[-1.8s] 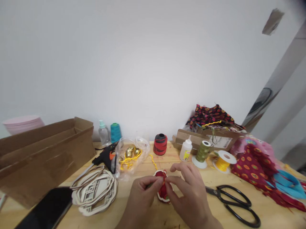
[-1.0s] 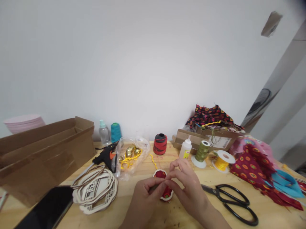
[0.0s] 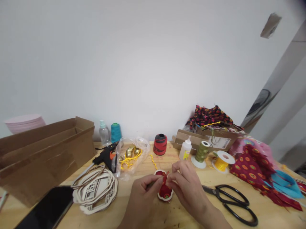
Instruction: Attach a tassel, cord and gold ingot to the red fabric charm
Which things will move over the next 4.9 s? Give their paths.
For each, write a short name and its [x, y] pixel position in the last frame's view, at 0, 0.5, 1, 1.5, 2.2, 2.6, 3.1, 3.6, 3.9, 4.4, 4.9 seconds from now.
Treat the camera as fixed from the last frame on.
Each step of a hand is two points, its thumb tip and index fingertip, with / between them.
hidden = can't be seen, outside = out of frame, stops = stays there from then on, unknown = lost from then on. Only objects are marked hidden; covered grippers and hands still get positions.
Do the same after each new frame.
red tassel with cord loop: [164, 179] [163, 176] [163, 175] [163, 175] [154, 170] [155, 169] [153, 168] [151, 168] [152, 169] [158, 173] [159, 174]
white glue bottle with yellow label: [185, 149] [185, 149] [185, 149] [185, 149] [185, 149] [185, 149] [185, 149] [182, 149] [179, 162] [179, 158] [180, 159]
left hand: [165, 179]/[170, 180] [164, 176]/[167, 176] [161, 174]/[164, 181] [163, 175]/[165, 184] [153, 171]/[152, 182] [155, 170]/[154, 180] unknown
right hand: [170, 178]/[169, 182] [168, 177]/[167, 183] [168, 179]/[164, 181] [170, 172]/[164, 191] [163, 177]/[164, 189] [171, 166]/[170, 173] unknown

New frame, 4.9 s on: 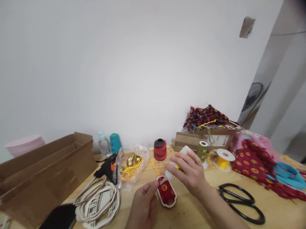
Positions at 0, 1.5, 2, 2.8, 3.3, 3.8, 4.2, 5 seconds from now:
white glue bottle with yellow label: [177, 163] [178, 167] [181, 162] [181, 162] [183, 160] stops
left hand: [162, 180]/[159, 190] [159, 180]/[157, 191] [155, 179]/[150, 191] [156, 178]/[152, 191] [155, 178]/[151, 192] [155, 177]/[157, 185] [159, 178]/[160, 185] [159, 179]/[160, 184]
right hand: [175, 166]/[168, 166] [172, 169]/[168, 171] [176, 166]/[176, 155] [183, 149]/[179, 146] [186, 150]/[182, 146] [172, 165]/[171, 169] [157, 182]/[157, 196] [164, 178]/[165, 189]

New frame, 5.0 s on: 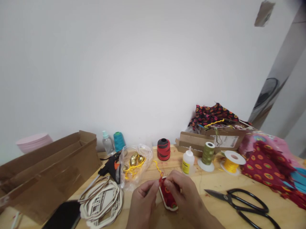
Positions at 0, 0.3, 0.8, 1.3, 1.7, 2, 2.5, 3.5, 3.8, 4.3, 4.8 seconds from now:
red tassel with cord loop: [161, 180] [163, 181] [161, 181] [163, 181] [163, 181] [158, 180] [162, 185] [164, 188] [165, 186] [166, 188] [166, 188]
left hand: [162, 182]/[163, 186] [164, 181]/[166, 184] [162, 181]/[163, 187] [163, 182]/[166, 186] [163, 182]/[166, 185] [158, 180]/[159, 188] [162, 184]/[163, 195] [161, 186]/[160, 198] [162, 186]/[164, 196] [166, 187]/[170, 192] [167, 188]/[170, 189]
right hand: [167, 180]/[168, 192] [167, 180]/[171, 196] [164, 184]/[162, 193] [168, 179]/[170, 193] [166, 179]/[171, 197] [166, 184]/[170, 204] [164, 190]/[168, 197] [171, 189]/[165, 190] [173, 186]/[167, 185] [172, 187]/[170, 190] [172, 187]/[172, 192]

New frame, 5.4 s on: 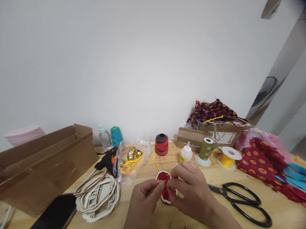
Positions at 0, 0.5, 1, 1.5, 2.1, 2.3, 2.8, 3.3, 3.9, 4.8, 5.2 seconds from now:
red tassel with cord loop: [165, 183] [164, 183] [165, 183] [163, 183] [162, 182] [161, 179] [162, 185] [161, 180] [162, 179] [160, 181] [162, 183]
left hand: [166, 183]/[169, 187] [165, 182]/[168, 187] [166, 184]/[168, 189] [162, 180]/[164, 189] [160, 180]/[161, 190] [158, 179]/[157, 192] [161, 184]/[159, 193] [158, 178]/[155, 192] [160, 178]/[160, 191] [158, 180]/[155, 193] [160, 182]/[158, 193]
right hand: [171, 182]/[171, 189] [171, 182]/[170, 186] [170, 182]/[171, 188] [170, 185]/[170, 191] [174, 185]/[165, 185] [172, 184]/[163, 185] [167, 186]/[162, 189] [167, 180]/[161, 181] [167, 178]/[163, 180] [169, 181]/[162, 182] [168, 183]/[160, 185]

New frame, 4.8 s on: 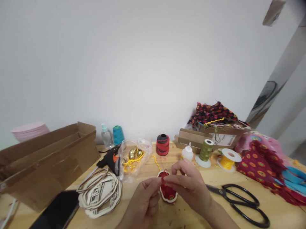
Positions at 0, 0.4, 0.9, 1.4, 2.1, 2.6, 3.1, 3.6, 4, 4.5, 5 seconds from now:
left hand: [160, 178]/[156, 191] [162, 180]/[160, 191] [162, 178]/[160, 190] [163, 177]/[163, 189] [164, 177]/[163, 188] [163, 176]/[163, 188] [164, 177]/[167, 186] [164, 176]/[164, 187] [160, 176]/[159, 189] [160, 177]/[155, 190] [160, 179]/[156, 189]
right hand: [171, 180]/[164, 180] [170, 181]/[162, 183] [171, 180]/[166, 182] [171, 177]/[169, 182] [170, 178]/[170, 186] [170, 175]/[167, 180] [170, 175]/[167, 179] [170, 175]/[166, 178] [168, 181]/[164, 186] [172, 180]/[165, 182] [166, 182]/[161, 180]

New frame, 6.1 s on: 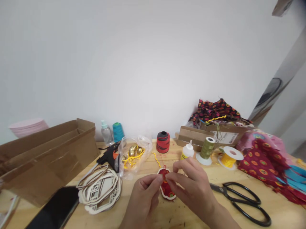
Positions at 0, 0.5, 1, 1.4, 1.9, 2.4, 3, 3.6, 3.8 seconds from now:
left hand: [163, 175]/[161, 189] [164, 175]/[163, 188] [164, 176]/[168, 181] [165, 176]/[168, 179] [165, 176]/[168, 180] [165, 176]/[168, 181] [165, 177]/[168, 181] [166, 177]/[169, 179] [166, 178]/[170, 178]

